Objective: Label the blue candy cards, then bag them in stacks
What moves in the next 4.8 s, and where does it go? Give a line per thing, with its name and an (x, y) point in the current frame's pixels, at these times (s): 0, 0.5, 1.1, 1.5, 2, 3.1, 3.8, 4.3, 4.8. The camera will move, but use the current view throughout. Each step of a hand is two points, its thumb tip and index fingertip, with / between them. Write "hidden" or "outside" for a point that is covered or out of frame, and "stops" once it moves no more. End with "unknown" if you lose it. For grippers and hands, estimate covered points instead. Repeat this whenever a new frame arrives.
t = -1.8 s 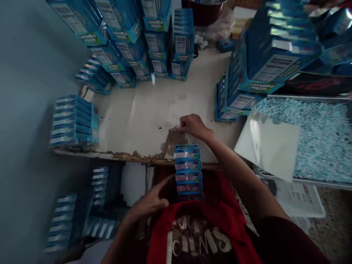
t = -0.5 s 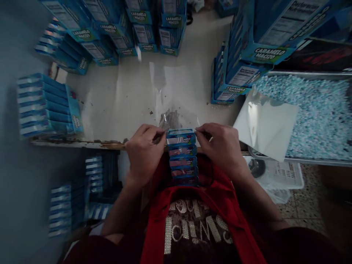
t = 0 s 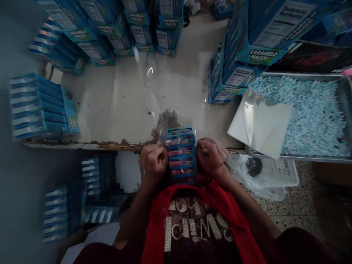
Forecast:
blue candy card pack: (181, 155) (183, 158) (191, 163) (192, 162) (191, 162) (192, 162) (189, 128) (192, 126) outside
clear plastic bag: (177, 106) (182, 119) (191, 126) (190, 124) (193, 132) (191, 153) (189, 127) (192, 126) outside
left hand: (163, 145)/(161, 146) (169, 157)/(167, 161) (177, 164)/(177, 163) (178, 164)/(177, 161) (176, 169)/(177, 164) (184, 183)/(178, 163) (180, 156)/(178, 147) (173, 146)/(162, 124) outside
right hand: (200, 143)/(197, 141) (199, 158)/(195, 160) (208, 159)/(203, 157) (210, 159)/(207, 157) (210, 172)/(207, 169) (204, 190)/(202, 167) (197, 157)/(194, 149) (219, 147)/(209, 131) outside

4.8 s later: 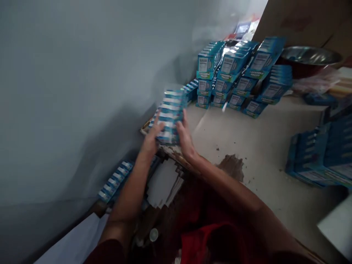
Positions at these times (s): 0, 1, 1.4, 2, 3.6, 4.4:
blue candy card pack: (171, 116) (165, 113) stops
blue candy card pack: (277, 83) (277, 83) (277, 83) (274, 83) (233, 208) (230, 206)
clear plastic bag: (171, 116) (165, 113) stops
clear plastic bag: hidden outside outside outside (249, 153) (241, 156)
left hand: (164, 122)/(169, 116) (244, 175)/(245, 175) (230, 121)/(226, 113) (273, 100)/(255, 86) (213, 216)/(213, 203) (228, 165)/(225, 166)
right hand: (170, 117)/(176, 103) outside outside outside (251, 168)/(250, 172) (246, 179)/(242, 182)

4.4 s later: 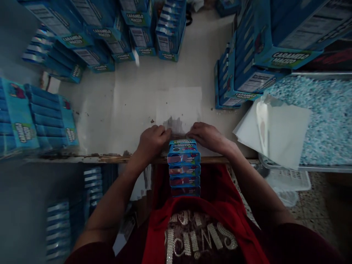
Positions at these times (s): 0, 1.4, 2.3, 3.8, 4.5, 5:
blue candy card pack: (184, 168) (183, 173) (181, 172) (195, 176) (200, 189) (210, 159)
clear plastic bag: (179, 114) (183, 120) (181, 115) (202, 180) (205, 191) (214, 163)
left hand: (169, 132)/(169, 133) (159, 154)/(162, 153) (165, 158)/(164, 160) (187, 196)/(179, 177) (189, 205)/(176, 171) (197, 189)/(179, 157)
right hand: (189, 135)/(188, 139) (202, 157)/(199, 156) (197, 164)/(193, 165) (219, 210)/(210, 197) (216, 146)/(215, 146) (249, 163)/(253, 155)

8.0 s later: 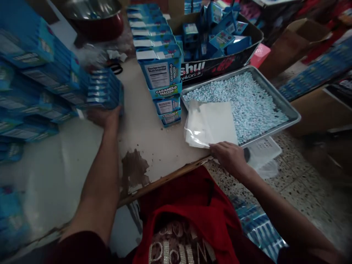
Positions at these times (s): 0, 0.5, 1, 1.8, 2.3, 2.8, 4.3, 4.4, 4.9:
blue candy card pack: hidden hidden hidden (148, 199) (141, 202) (145, 198) (150, 188) (144, 180) (147, 167)
clear plastic bag: (206, 126) (158, 116) (130, 139) (124, 144) (119, 148) (118, 148) (150, 190) (143, 181) (142, 167)
right hand: (213, 148)/(209, 147) (156, 163)/(155, 168) (135, 162)/(136, 164) (152, 155)/(155, 158) (146, 173)/(145, 178) (150, 193)/(146, 193) (174, 220)/(166, 199) (165, 211)/(160, 194) (165, 202)/(153, 190)

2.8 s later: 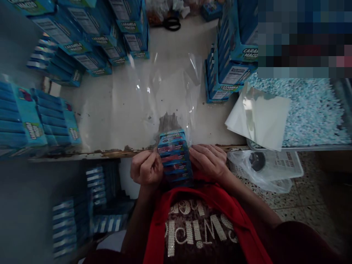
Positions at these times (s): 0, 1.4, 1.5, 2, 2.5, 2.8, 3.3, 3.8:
blue candy card pack: (175, 156) (179, 151) (175, 142) (179, 133) (181, 135) (181, 136) (180, 132) (183, 130)
clear plastic bag: (172, 103) (183, 151) (180, 141) (180, 130) (181, 131) (180, 130) (180, 129) (184, 130)
left hand: (155, 149)/(152, 153) (184, 180)/(179, 170) (179, 173)/(176, 168) (178, 162)/(173, 158) (185, 163)/(192, 151) (186, 167)/(189, 154) (180, 159)/(173, 148) (183, 162)/(167, 147)
right hand: (190, 152)/(187, 151) (196, 183)/(201, 163) (191, 173)/(198, 157) (194, 166)/(190, 151) (187, 92)/(188, 102) (189, 76)/(187, 84) (194, 162)/(192, 146) (198, 161)/(205, 142)

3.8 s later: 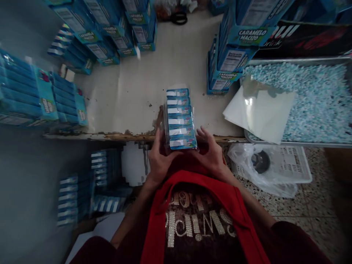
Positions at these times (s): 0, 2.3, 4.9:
blue candy card pack: (259, 20) (259, 20) (186, 149)
clear plastic bag: hidden (262, 105) (181, 87)
left hand: (178, 149)/(164, 133) (165, 82)/(152, 68) (175, 175)/(174, 146)
right hand: (192, 149)/(200, 130) (213, 129)/(215, 118) (186, 105)/(186, 107)

